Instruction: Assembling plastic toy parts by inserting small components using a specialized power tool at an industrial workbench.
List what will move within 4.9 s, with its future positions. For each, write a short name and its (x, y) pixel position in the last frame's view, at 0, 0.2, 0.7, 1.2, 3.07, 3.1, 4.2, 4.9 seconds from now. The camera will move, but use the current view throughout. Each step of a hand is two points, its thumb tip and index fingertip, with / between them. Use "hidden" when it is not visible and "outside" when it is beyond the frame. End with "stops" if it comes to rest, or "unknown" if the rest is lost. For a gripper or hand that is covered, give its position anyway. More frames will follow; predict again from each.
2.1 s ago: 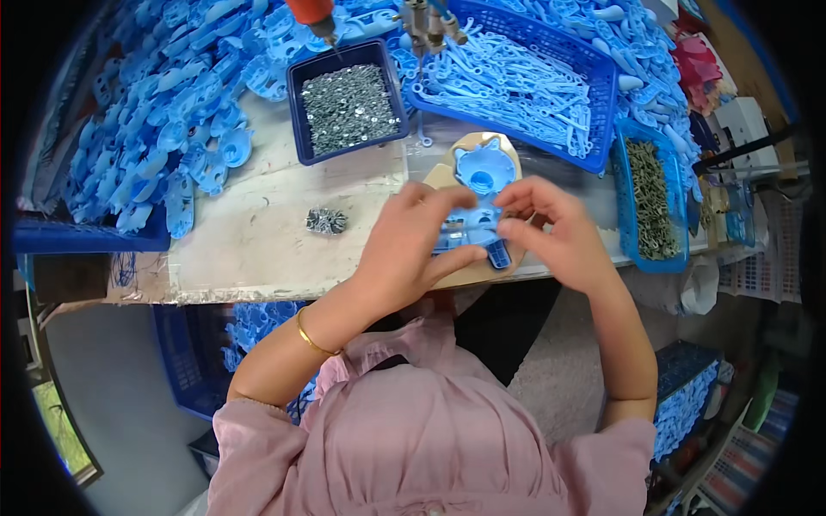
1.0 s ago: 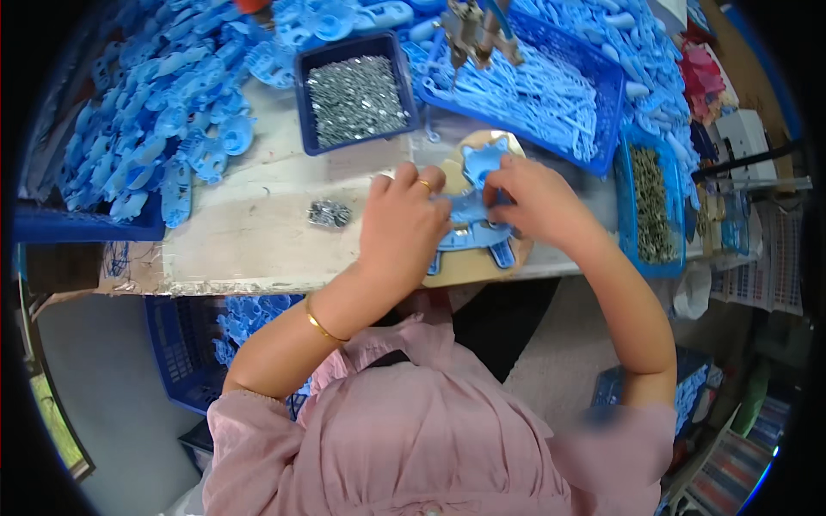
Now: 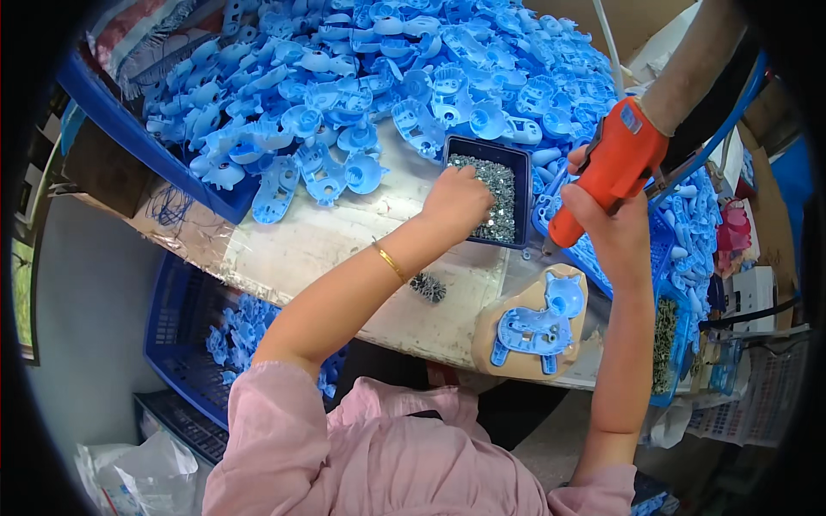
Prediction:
orange electric screwdriver: (609, 168) (609, 172) (635, 208) (643, 229) hidden hidden (330, 56) (330, 56)
black auto-feed screwdriver: (703, 116) (703, 116) hidden hidden (676, 265) (681, 271) (600, 69) (600, 69)
blue cat-shaped toy shell: (539, 322) (539, 322) (539, 322) (539, 322) (547, 319) (549, 320) (313, 384) hidden
left hand: (480, 219)/(477, 215) (474, 213)/(466, 214) (525, 305)/(519, 291) (528, 317)/(524, 308) (524, 363)/(536, 346) (521, 363)/(533, 347) (277, 409)/(271, 387) (573, 351)/(612, 327)
right hand: (562, 192)/(574, 153) (562, 201)/(570, 163) (574, 239)/(573, 199) (584, 264)/(587, 229) (708, 264)/(708, 194) (699, 273)/(699, 211) (689, 243)/(693, 234) (590, 348)/(596, 340)

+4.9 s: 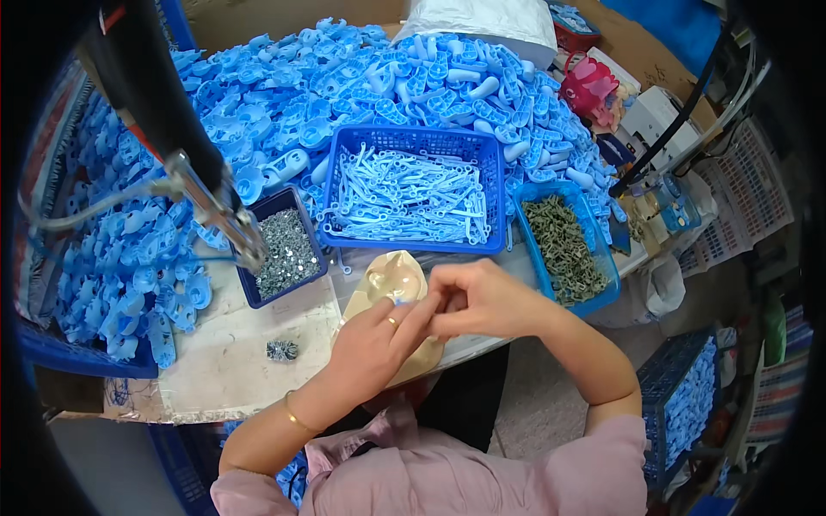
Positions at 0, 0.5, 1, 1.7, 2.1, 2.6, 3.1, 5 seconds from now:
blue cat-shaped toy shell: hidden hidden hidden hidden (144, 200) (304, 383) (391, 321) (390, 318)
blue plastic toy leg: (403, 302) (357, 347) (352, 351) (353, 371) stops
left hand: (418, 335)/(433, 292) (359, 383)/(370, 358) (372, 387)/(372, 360) (199, 192)/(199, 167) (125, 212)/(123, 203) (286, 341)/(292, 352) (373, 377)/(352, 315) (380, 316)/(395, 315)
right hand: (431, 323)/(437, 310) (517, 89)/(517, 77) (436, 364)/(435, 355) (415, 347)/(413, 340) (409, 357)/(408, 351) (334, 414)/(314, 410) (416, 358)/(399, 348) (544, 247)/(544, 244)

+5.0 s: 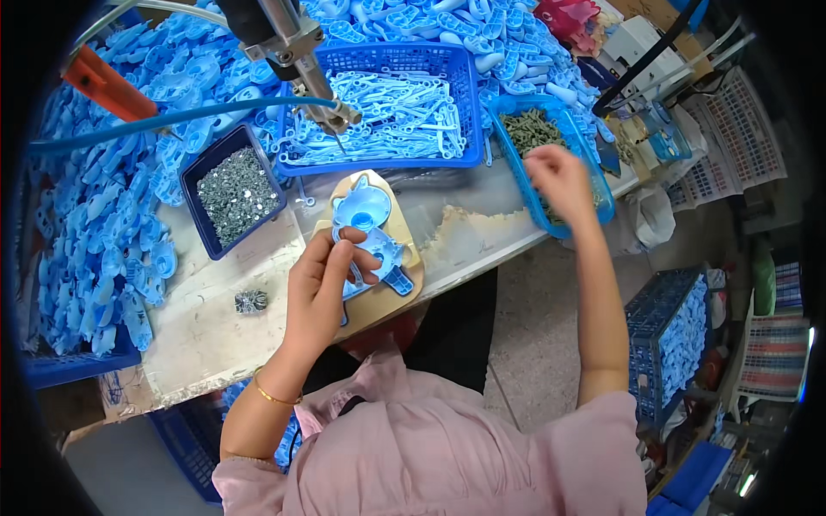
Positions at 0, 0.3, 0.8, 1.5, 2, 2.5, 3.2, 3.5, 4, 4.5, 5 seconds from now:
orange electric screwdriver: (110, 88) (110, 88) (110, 88) (110, 88) (110, 88) (110, 88) (110, 88) (146, 129) (190, 136) (228, 128) (276, 162)
blue cat-shaped toy shell: (364, 239) (364, 239) (364, 239) (364, 239) (364, 239) (364, 239) (364, 239) (364, 239) (364, 239) (364, 239) (358, 269)
thin blue plastic link rod: (351, 262) (375, 247) (405, 258) (372, 264) (353, 264) (359, 267) (349, 266) (349, 266) (349, 266) hidden hidden
small metal spring: hidden (536, 147) (432, 236) (383, 258) (383, 250) hidden hidden hidden hidden hidden hidden
left hand: (344, 244)/(363, 242) (375, 254)/(392, 244) (407, 259)/(405, 255) (378, 276)/(373, 268) (342, 281)/(325, 256) (342, 280)/(333, 277) (257, 242)/(250, 240) (247, 229)/(237, 221) (275, 237)/(268, 233) (318, 260)/(301, 256) (348, 301)/(309, 250)
right hand: (527, 162)/(526, 159) (535, 146)/(543, 147) (445, 228)/(436, 223) (393, 272)/(384, 261) (383, 248)/(384, 229) (387, 260)/(380, 247) (97, 136)/(119, 74) (120, 177)/(127, 124) (162, 209)/(175, 165) (195, 203)/(193, 178) (254, 232)/(241, 212)

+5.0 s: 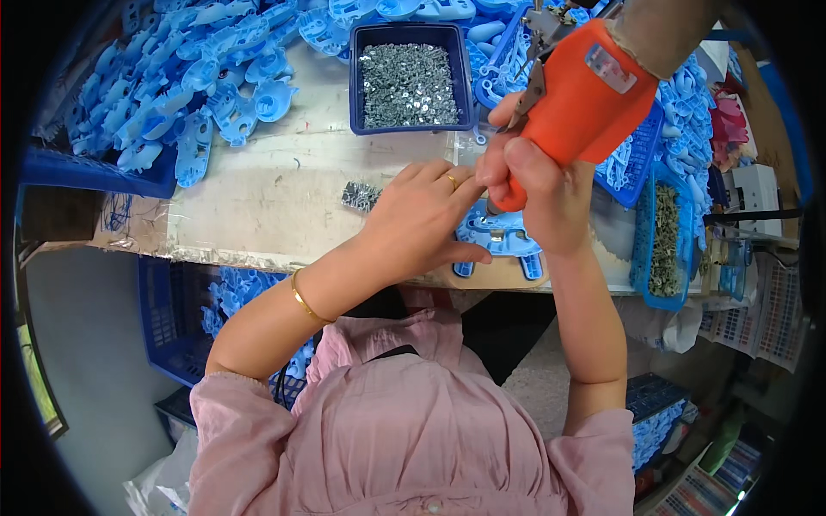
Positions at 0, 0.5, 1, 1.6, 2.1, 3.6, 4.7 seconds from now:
orange electric screwdriver: (578, 106) (568, 142) outside outside outside outside hidden
black auto-feed screwdriver: hidden hidden (596, 25) (705, 131) (698, 153) outside outside
blue cat-shaped toy shell: (497, 230) (481, 231) (516, 219) (520, 216) (526, 215) (509, 256) (505, 271)
blue plastic toy leg: (463, 267) (463, 267) (463, 267) hidden hidden (464, 289) (461, 288)
blue plastic toy leg: (530, 266) (530, 266) (530, 266) (530, 266) (530, 266) (560, 295) (554, 303)
left hand: (480, 255)/(476, 186) (478, 257)/(479, 192) (470, 257)/(470, 201) (502, 267)/(511, 236) (506, 257)/(513, 232) (480, 293)/(480, 238) (481, 300)/(479, 244)
right hand: (504, 143)/(488, 111) (498, 159)/(498, 145) unknown

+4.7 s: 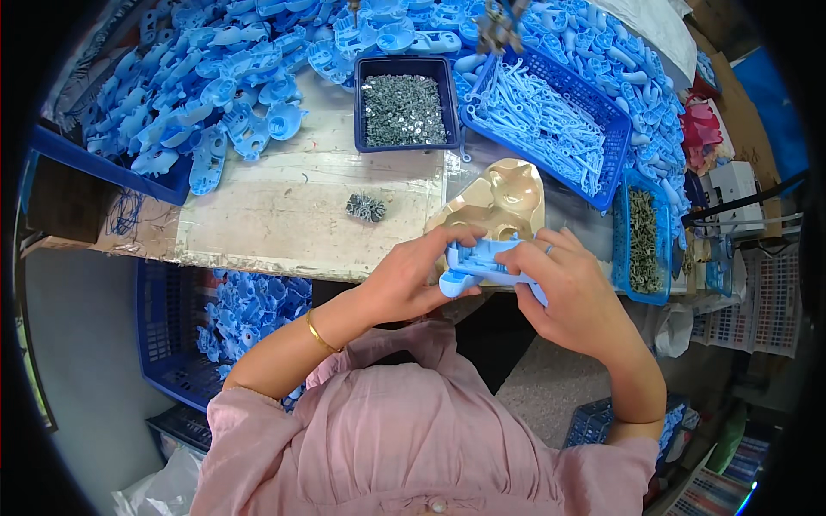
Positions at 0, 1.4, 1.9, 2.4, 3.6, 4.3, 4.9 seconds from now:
orange electric screwdriver: hidden (410, 18) outside outside (524, 126) (531, 132) (533, 149)
blue cat-shaped toy shell: (490, 262) (485, 224) (485, 224) (485, 224) (485, 224) (483, 233) (482, 237)
blue plastic toy leg: (453, 283) (450, 264) (450, 264) (450, 264) hidden hidden hidden
blue plastic toy leg: (537, 292) (514, 266) stops
left hand: (471, 294)/(468, 242) (402, 216)/(390, 185) (388, 122)/(441, 131) (404, 121)/(456, 141) (455, 264)/(463, 247) (458, 265)/(473, 236) (458, 263)/(473, 235)
right hand: (528, 284)/(506, 263) outside outside outside (506, 122)/(475, 103) (526, 136)/(487, 110) (513, 162)/(487, 138)

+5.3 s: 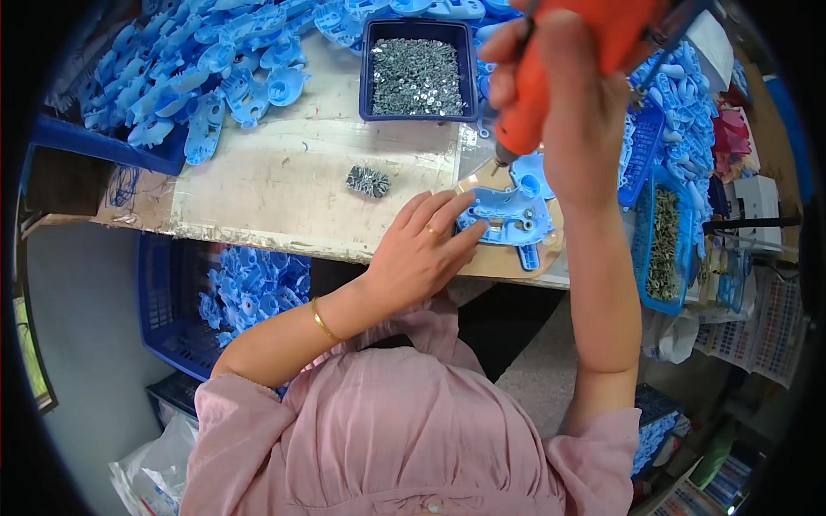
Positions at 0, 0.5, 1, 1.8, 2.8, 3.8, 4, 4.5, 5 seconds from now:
orange electric screwdriver: (561, 58) outside stops
blue cat-shaped toy shell: (510, 212) (522, 202) (288, 305) hidden hidden hidden hidden hidden hidden
blue cat-shaped toy shell: hidden hidden hidden hidden hidden hidden hidden (258, 26) (453, 236)
blue plastic toy leg: hidden hidden hidden (537, 233) (452, 223) (467, 222) (471, 235) (471, 235) hidden
left hand: (465, 251)/(482, 224) (497, 257)/(509, 239) (248, 342)/(241, 325) (509, 276)/(550, 260) (445, 255)/(460, 230) (460, 276)/(476, 242) (395, 210)/(405, 184) (229, 57)/(221, 56) (408, 217)/(415, 170)
right hand: (536, 20)/(518, 7) (585, 115)/(570, 75) (665, 122)/(673, 105) (556, 191)/(555, 219) (631, 36)/(637, 30) (524, 236)/(527, 220) (534, 235)/(538, 219) (519, 219)/(516, 211) (483, 283)/(457, 267)

